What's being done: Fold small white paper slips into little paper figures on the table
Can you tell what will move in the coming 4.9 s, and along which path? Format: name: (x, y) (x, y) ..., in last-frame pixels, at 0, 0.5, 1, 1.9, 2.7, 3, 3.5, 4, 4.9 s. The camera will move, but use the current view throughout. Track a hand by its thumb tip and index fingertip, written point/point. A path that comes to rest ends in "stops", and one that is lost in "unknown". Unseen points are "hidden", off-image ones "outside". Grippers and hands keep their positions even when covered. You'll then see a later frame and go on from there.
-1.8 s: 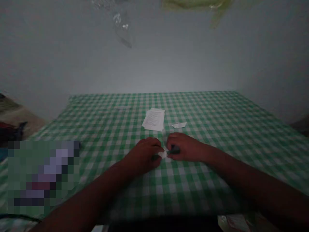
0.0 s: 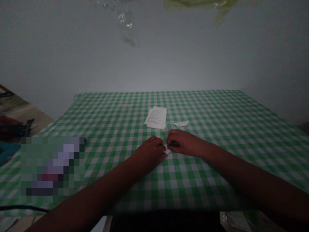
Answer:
small folded white paper boat: (167, 150) (166, 151) (163, 145) (165, 147) (165, 142) (164, 135) (165, 134) (165, 138) (163, 142)
left hand: (167, 155)/(166, 153) (164, 156)/(166, 153) (166, 149)/(164, 145) (165, 145)/(164, 146) (162, 139)/(160, 141) (157, 134)/(154, 135) (157, 134)/(155, 136) (163, 142)/(162, 139) (162, 142)/(162, 139)
right hand: (169, 149)/(170, 148) (174, 151)/(171, 148) (166, 148)/(166, 147) (165, 145)/(168, 146) (168, 139)/(170, 140) (170, 136)/(174, 137) (172, 134)/(175, 134) (170, 138)/(174, 137) (166, 141)/(164, 143)

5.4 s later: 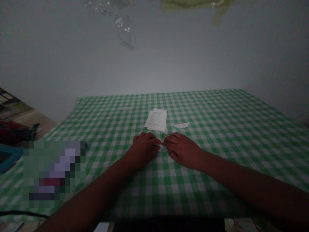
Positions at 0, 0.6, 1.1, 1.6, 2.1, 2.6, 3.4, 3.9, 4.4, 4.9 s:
left hand: (159, 147)/(162, 144) (152, 150)/(162, 145) (157, 152)/(161, 145) (157, 151)/(161, 145) (158, 147)/(162, 142) (159, 153)/(165, 149) (161, 159)/(167, 148) (153, 158)/(161, 153) (151, 148)/(151, 150) (161, 148)/(164, 143)
right hand: (169, 150)/(160, 145) (170, 151)/(161, 146) (171, 155)/(160, 149) (174, 145)/(164, 143) (173, 153)/(165, 148) (177, 148)/(165, 145) (172, 150)/(164, 145) (178, 146)/(167, 144) (177, 147)/(166, 146) (173, 147)/(164, 146)

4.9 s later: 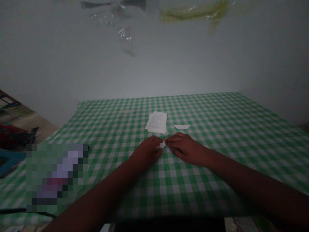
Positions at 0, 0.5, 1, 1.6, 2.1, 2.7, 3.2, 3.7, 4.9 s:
small folded white paper boat: (162, 144) (164, 144) (166, 139) (167, 139) (169, 140) (164, 137) (157, 135) (158, 135) (161, 134)
small folded white paper boat: (182, 127) (182, 127) (182, 127) (182, 127) (182, 127) (182, 127) (176, 130) (168, 138) (165, 139)
left hand: (161, 150)/(164, 145) (163, 147)/(167, 146) (167, 148)/(165, 142) (167, 146)/(166, 142) (167, 149)/(168, 144) (162, 144)/(162, 137) (158, 140)/(156, 134) (158, 140)/(157, 135) (164, 142)/(162, 136)
right hand: (173, 149)/(164, 148) (169, 147)/(162, 147) (168, 144)/(168, 143) (168, 143)/(170, 141) (169, 144)/(169, 144) (172, 140)/(169, 137) (179, 134)/(173, 129) (170, 149)/(168, 131) (163, 150)/(163, 131)

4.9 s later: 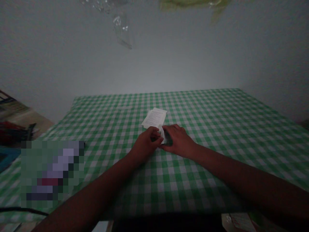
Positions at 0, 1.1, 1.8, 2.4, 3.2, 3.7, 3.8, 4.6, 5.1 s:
small folded white paper boat: (160, 131) (160, 132) (161, 132) (162, 135) (164, 138) (161, 140) (161, 140) (163, 143) (166, 145)
small folded white paper boat: (163, 136) (164, 137) (164, 137) (164, 138) (165, 138) (163, 139) (163, 140) (164, 143) (166, 146)
left hand: (162, 139)/(160, 133) (161, 137)/(159, 135) (159, 137)/(159, 134) (159, 137)/(160, 135) (159, 144)/(167, 136) (156, 145)/(160, 141) (156, 145)/(160, 142) (160, 148)/(163, 149) (164, 152)/(168, 152)
right hand: (161, 147)/(161, 128) (163, 145)/(163, 129) (164, 145)/(163, 129) (168, 136)/(169, 131) (170, 139)/(165, 133) (170, 141)/(166, 140) (170, 141)/(166, 139) (168, 146)/(166, 147) (169, 147)/(169, 147)

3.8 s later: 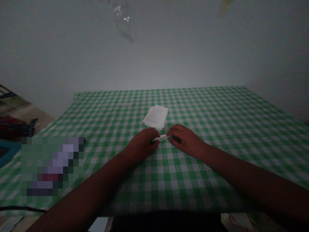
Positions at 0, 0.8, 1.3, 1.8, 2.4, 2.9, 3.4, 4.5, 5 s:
small folded white paper boat: (162, 137) (164, 140) (167, 143) (167, 143) (166, 146) (168, 147) (166, 146) (165, 138) (175, 123)
small folded white paper boat: (164, 137) (165, 141) (167, 144) (167, 144) (166, 146) (169, 147) (167, 147) (167, 139) (176, 124)
left hand: (157, 142)/(161, 139) (161, 146)/(164, 146) (164, 149)/(168, 150) (161, 147)/(166, 148) (166, 147)/(167, 145) (167, 151)/(168, 148) (165, 149)/(167, 146) (159, 140)/(162, 134) (148, 133)/(153, 127)
right hand: (171, 139)/(167, 137) (169, 144)/(167, 145) (170, 145)/(170, 145) (170, 145)/(170, 147) (170, 145)/(170, 147) (174, 145)/(170, 148) (169, 146)/(168, 147) (175, 140)/(173, 141) (182, 127)/(180, 128)

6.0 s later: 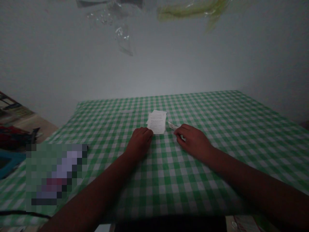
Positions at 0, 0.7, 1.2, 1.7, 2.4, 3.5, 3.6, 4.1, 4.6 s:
white printed paper slip: (156, 124) (155, 127) (153, 131) (163, 146) (163, 141) (166, 149) (165, 151) stops
left hand: (151, 136)/(152, 138) (150, 134)/(151, 135) (154, 142)/(159, 140) (160, 148)/(161, 150) (152, 133)/(153, 142) (158, 150)/(160, 146) (158, 150)/(162, 147) (160, 162)/(163, 148) (158, 166)/(161, 145)
right hand: (178, 136)/(175, 137) (168, 155)/(162, 153) (169, 152)/(160, 137) (170, 141)/(168, 148) (171, 137)/(168, 137) (174, 141)/(173, 139) (174, 141)/(171, 142) (172, 155)/(163, 151) (171, 159)/(162, 150)

